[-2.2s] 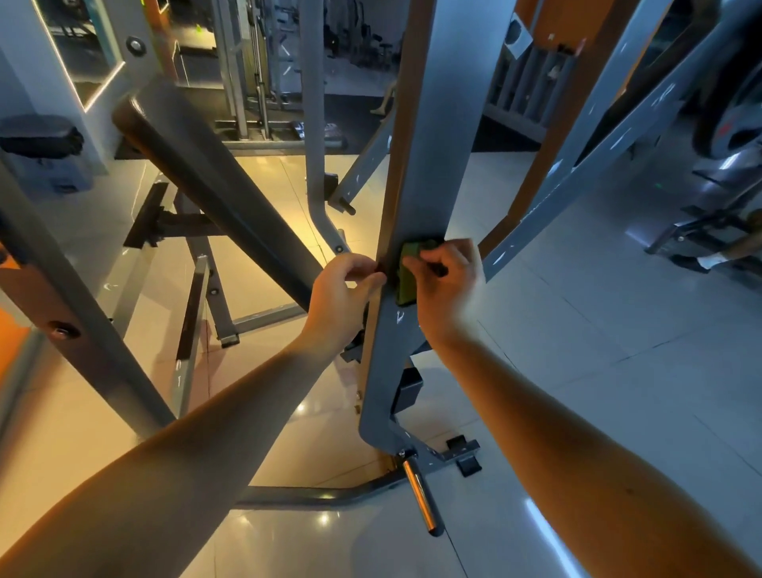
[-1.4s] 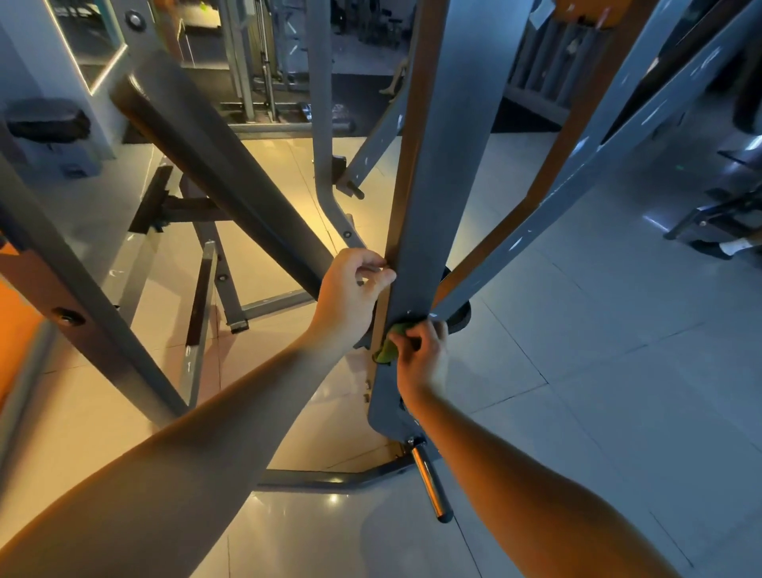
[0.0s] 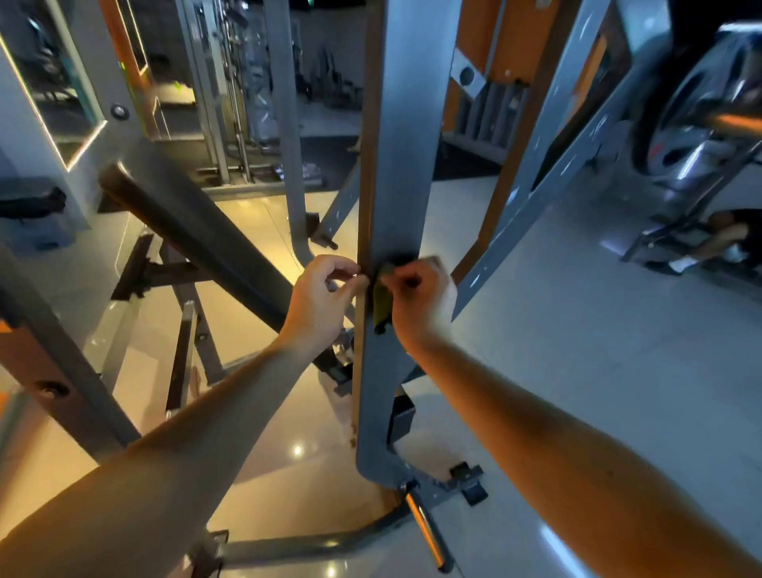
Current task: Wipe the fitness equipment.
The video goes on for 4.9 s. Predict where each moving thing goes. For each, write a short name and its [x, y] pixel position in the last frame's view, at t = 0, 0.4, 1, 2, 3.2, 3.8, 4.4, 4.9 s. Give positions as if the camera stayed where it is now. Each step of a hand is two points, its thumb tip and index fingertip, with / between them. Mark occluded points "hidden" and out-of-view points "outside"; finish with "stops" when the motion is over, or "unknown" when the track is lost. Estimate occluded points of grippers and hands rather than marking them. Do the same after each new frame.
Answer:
green cleaning cloth with black trim: [383, 296] [385, 213] [349, 284] [449, 536] [574, 193] outside [647, 7] [643, 21]
left hand: [362, 275]/[361, 268] [359, 209]/[361, 197] [341, 278]/[328, 247] [424, 515]/[398, 532] [577, 173]/[579, 164] [580, 35]/[571, 19] [571, 44]/[564, 34] [566, 48]/[558, 36]
right hand: [388, 274]/[393, 282] [390, 204]/[391, 215] [359, 223]/[357, 222] [434, 540]/[398, 478] [578, 201]/[572, 192] outside [651, 18]/outside [646, 28]/[645, 13]

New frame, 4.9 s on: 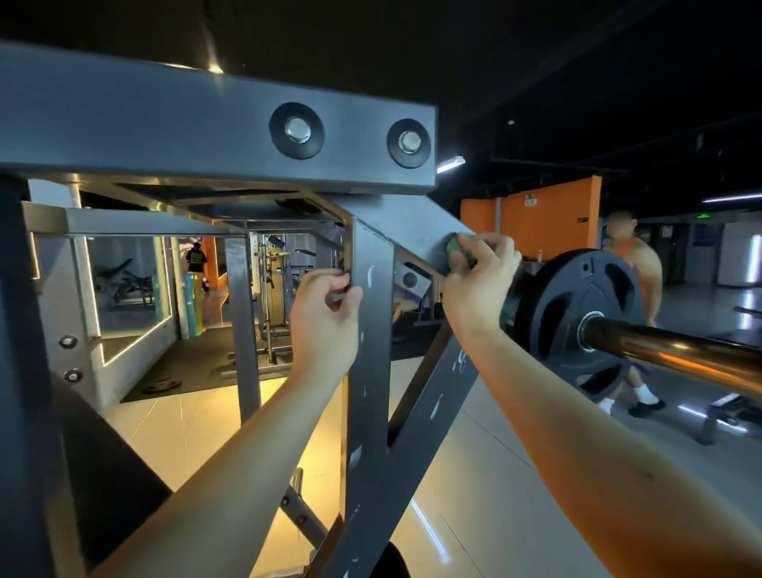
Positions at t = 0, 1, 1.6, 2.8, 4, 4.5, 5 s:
green cleaning cloth with black trim: [456, 249] [374, 378] [365, 470] [375, 555] outside outside outside
left hand: [353, 288]/[346, 276] [346, 416]/[347, 408] [343, 465]/[348, 458] [346, 556]/[360, 521] outside outside outside
right hand: [462, 255]/[456, 242] [367, 380]/[376, 369] [361, 468]/[367, 466] [379, 534]/[375, 523] outside outside outside

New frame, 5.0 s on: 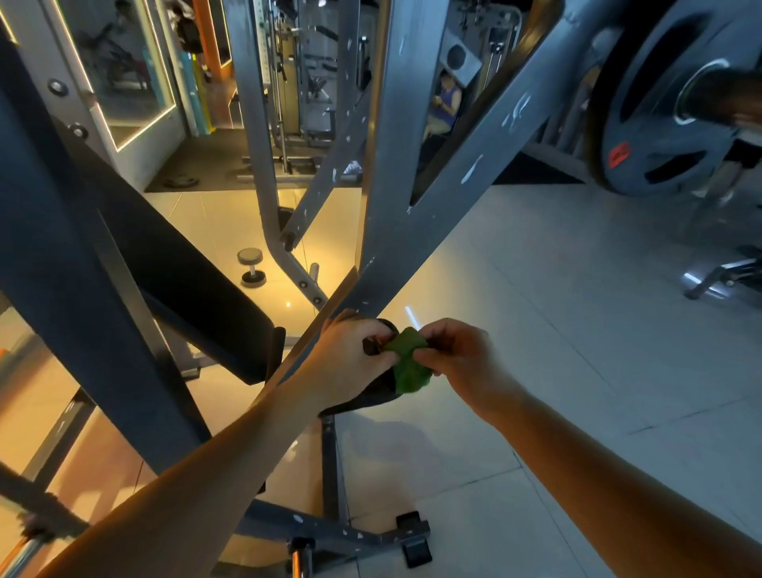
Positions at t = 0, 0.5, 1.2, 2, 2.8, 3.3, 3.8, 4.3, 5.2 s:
green cleaning cloth with black trim: [408, 360] [481, 151] outside outside [410, 22] [406, 64] [395, 130] [388, 170] [382, 77]
left hand: [400, 346]/[398, 342] [461, 146]/[469, 130] outside outside [378, 79]/[395, 72] [381, 95]/[386, 97] [372, 141]/[369, 143] [362, 192]/[368, 190] [359, 239]/[371, 238]
right hand: [416, 353]/[416, 342] [477, 153]/[474, 149] outside outside [407, 33]/[410, 25] [415, 81]/[414, 75] [417, 137]/[392, 136] [405, 175]/[386, 168] [394, 93]/[384, 83]

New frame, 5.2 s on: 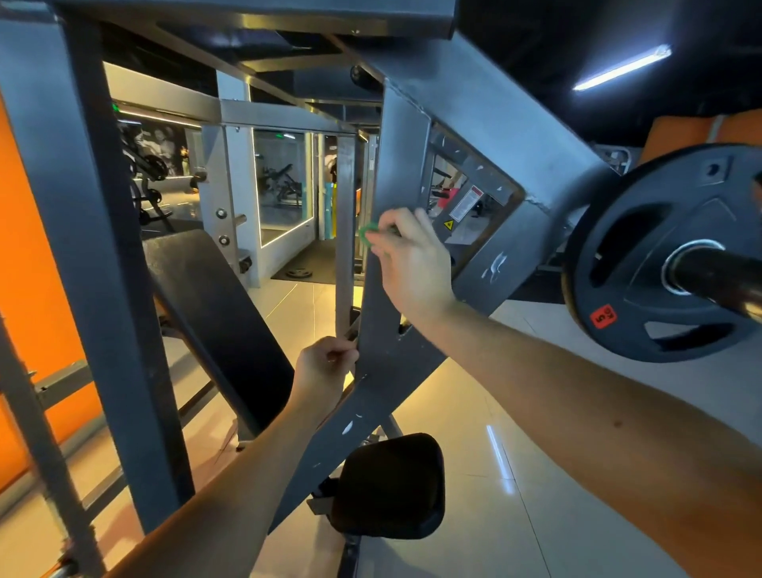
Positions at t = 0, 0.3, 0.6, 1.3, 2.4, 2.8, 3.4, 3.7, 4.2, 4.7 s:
green cleaning cloth with black trim: [373, 232] [369, 353] [449, 292] [540, 157] [530, 180] [490, 273] [502, 255] [508, 242] [480, 263] [488, 284]
left hand: [352, 353]/[359, 354] [342, 363]/[353, 352] [386, 293]/[370, 264] [405, 231]/[372, 196] [386, 256]/[374, 209] [390, 285]/[368, 248] [386, 288]/[366, 264] [384, 291]/[364, 266] [375, 325]/[362, 313] [374, 347]/[359, 332]
right hand: [382, 243]/[374, 236] [367, 365]/[362, 359] [445, 293]/[446, 279] [556, 182]/[544, 156] [536, 180]/[554, 160] [490, 278]/[501, 253] [506, 253]/[528, 239] [509, 247]/[530, 227] [486, 267]/[487, 253] [488, 285]/[496, 277]

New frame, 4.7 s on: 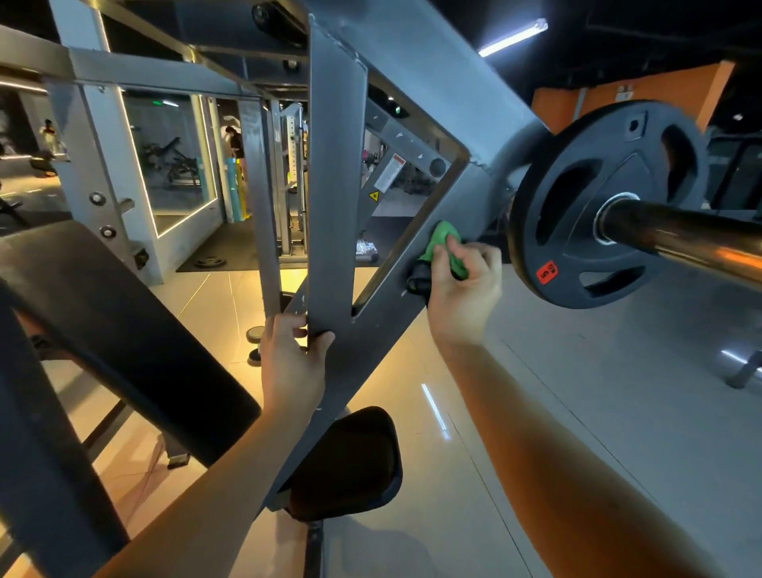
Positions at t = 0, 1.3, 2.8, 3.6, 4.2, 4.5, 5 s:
green cleaning cloth with black trim: [441, 253] [328, 388] [339, 389] [294, 444] [294, 463] [305, 455] [291, 464]
left hand: [327, 335]/[307, 320] [305, 376]/[308, 371] [335, 397]/[328, 384] [284, 440]/[279, 440] [286, 457]/[278, 456] [298, 452]/[294, 449] [280, 472]/[278, 463]
right hand: [440, 254]/[447, 245] [335, 387]/[332, 382] [363, 357]/[367, 340] [358, 366]/[368, 342] [326, 405]/[334, 385] [330, 405]/[334, 390] [306, 429]/[317, 409]

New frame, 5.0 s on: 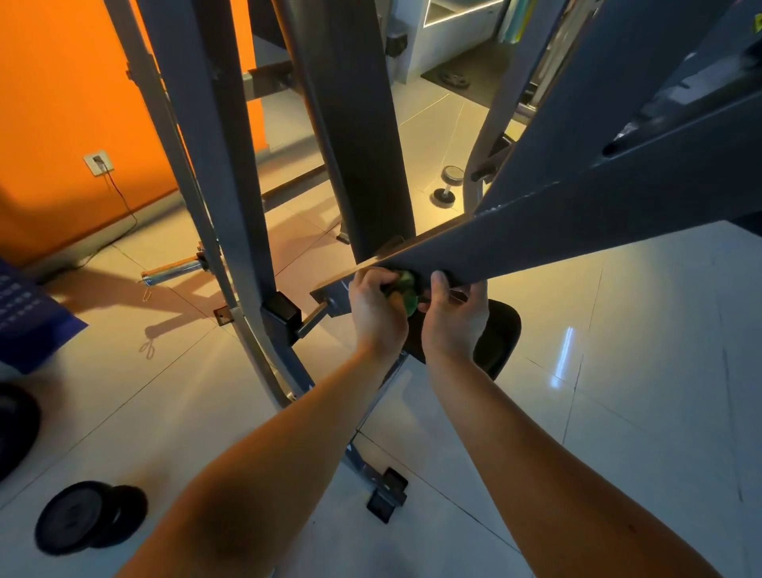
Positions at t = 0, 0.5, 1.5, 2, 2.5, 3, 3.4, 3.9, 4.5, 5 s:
green cleaning cloth with black trim: [405, 292] [384, 304] [323, 288] [343, 307] [346, 311] [350, 316] [313, 304] [263, 280] [217, 25] [207, 29]
left hand: [392, 291]/[395, 281] [372, 298]/[372, 292] [323, 299]/[321, 288] [339, 309]/[336, 300] [328, 281]/[320, 280] [342, 304]/[333, 290] [287, 270]/[304, 261] [230, 260]/[233, 253] [172, 49]/[168, 48] [182, 62]/[177, 62]
right hand: [437, 269]/[461, 258] [422, 272]/[454, 257] [419, 275]/[447, 265] [415, 271]/[444, 262] [419, 270]/[447, 261] [399, 302]/[426, 288] [325, 278]/[328, 282] [261, 260]/[274, 240] outside [214, 17]/outside

